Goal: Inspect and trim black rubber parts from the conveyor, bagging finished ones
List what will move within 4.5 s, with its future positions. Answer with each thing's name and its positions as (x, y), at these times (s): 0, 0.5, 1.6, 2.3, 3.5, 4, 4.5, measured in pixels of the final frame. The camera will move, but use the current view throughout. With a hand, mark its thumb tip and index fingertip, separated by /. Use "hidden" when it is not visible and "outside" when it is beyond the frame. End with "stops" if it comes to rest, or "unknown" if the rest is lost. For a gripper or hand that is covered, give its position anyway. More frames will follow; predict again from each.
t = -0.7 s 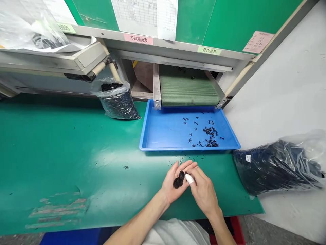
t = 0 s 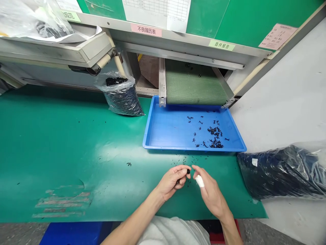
handful of round black rubber parts: (180, 179) (181, 179) (177, 176) hidden (155, 133) (180, 174) (180, 183)
left hand: (187, 170)/(190, 170) (186, 171)/(187, 173) (180, 167)/(179, 168) (187, 176)/(187, 178) (154, 119)/(158, 119) (181, 154)/(190, 154) (182, 161)/(192, 164)
right hand: (201, 179)/(193, 168) (200, 184)/(190, 180) (190, 178)/(185, 172) (192, 182)/(185, 180) (190, 174)/(184, 169) (190, 178)/(181, 170) (190, 180)/(184, 176)

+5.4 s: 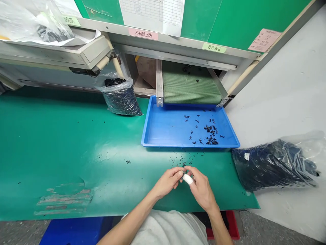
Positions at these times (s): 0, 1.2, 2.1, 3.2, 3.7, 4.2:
handful of round black rubber parts: (183, 174) (173, 175) (178, 186) (186, 177) (184, 178) (177, 174)
left hand: (183, 171)/(187, 172) (176, 160)/(181, 162) (180, 164)/(184, 175) (187, 173)/(186, 175) (187, 169)/(187, 171) (179, 160)/(181, 163)
right hand: (190, 176)/(184, 171) (183, 177)/(175, 173) (183, 178)/(179, 178) (188, 181)/(188, 181) (188, 176)/(187, 176) (189, 173)/(186, 172)

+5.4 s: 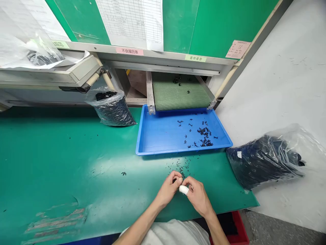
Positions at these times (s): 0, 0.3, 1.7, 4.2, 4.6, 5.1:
handful of round black rubber parts: (182, 181) hidden (176, 181) hidden hidden hidden
black rubber disc: hidden hidden hidden (173, 82) (171, 81) (182, 100)
left hand: (182, 177)/(181, 180) (182, 178)/(185, 182) (180, 178)/(181, 179) (174, 82)/(172, 82) (175, 80)/(172, 80) (185, 96)/(183, 98)
right hand: (187, 188)/(184, 188) (184, 186)/(184, 186) (182, 184)/(180, 179) unknown

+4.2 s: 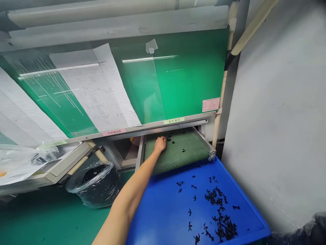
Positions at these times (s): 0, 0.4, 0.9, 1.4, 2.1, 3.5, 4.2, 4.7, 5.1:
black rubber disc: (166, 139) (165, 138) (173, 164) outside outside outside hidden hidden hidden
black rubber disc and small cap: hidden hidden hidden hidden hidden hidden hidden (198, 181) (202, 239)
left hand: (167, 139)/(165, 139) (167, 136)/(165, 136) (174, 159)/(173, 162) outside outside/(207, 232) outside (181, 207)/(184, 206) (201, 186)/(202, 183) outside/(210, 233)

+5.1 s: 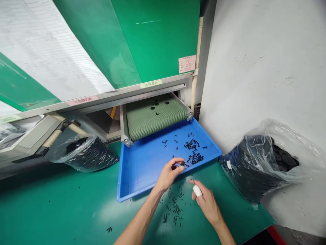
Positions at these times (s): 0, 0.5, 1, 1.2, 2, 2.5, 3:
thin trimming knife: (194, 182) (178, 212) (173, 219) (172, 221) (183, 202) hidden hidden
black rubber disc and small cap: (178, 165) (161, 217) (158, 225) (156, 223) (160, 217) (168, 222) (171, 220)
left hand: (184, 167)/(183, 162) (171, 217)/(171, 211) (164, 224)/(167, 216) (163, 218)/(165, 222) (160, 202)/(167, 201) (169, 204)/(176, 203) (172, 206)/(178, 205)
right hand: (197, 192)/(190, 182) (187, 221)/(178, 217) (184, 227)/(173, 220) (181, 229)/(172, 226) (190, 210)/(182, 205) (179, 214)/(172, 211) (188, 216)/(182, 207)

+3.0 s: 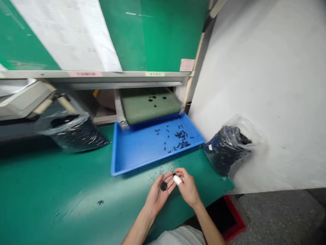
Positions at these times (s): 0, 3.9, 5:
small black rubber cap: hidden (158, 128) (159, 176)
left hand: (164, 176)/(170, 175) (158, 129)/(157, 128) (158, 179)/(160, 172)

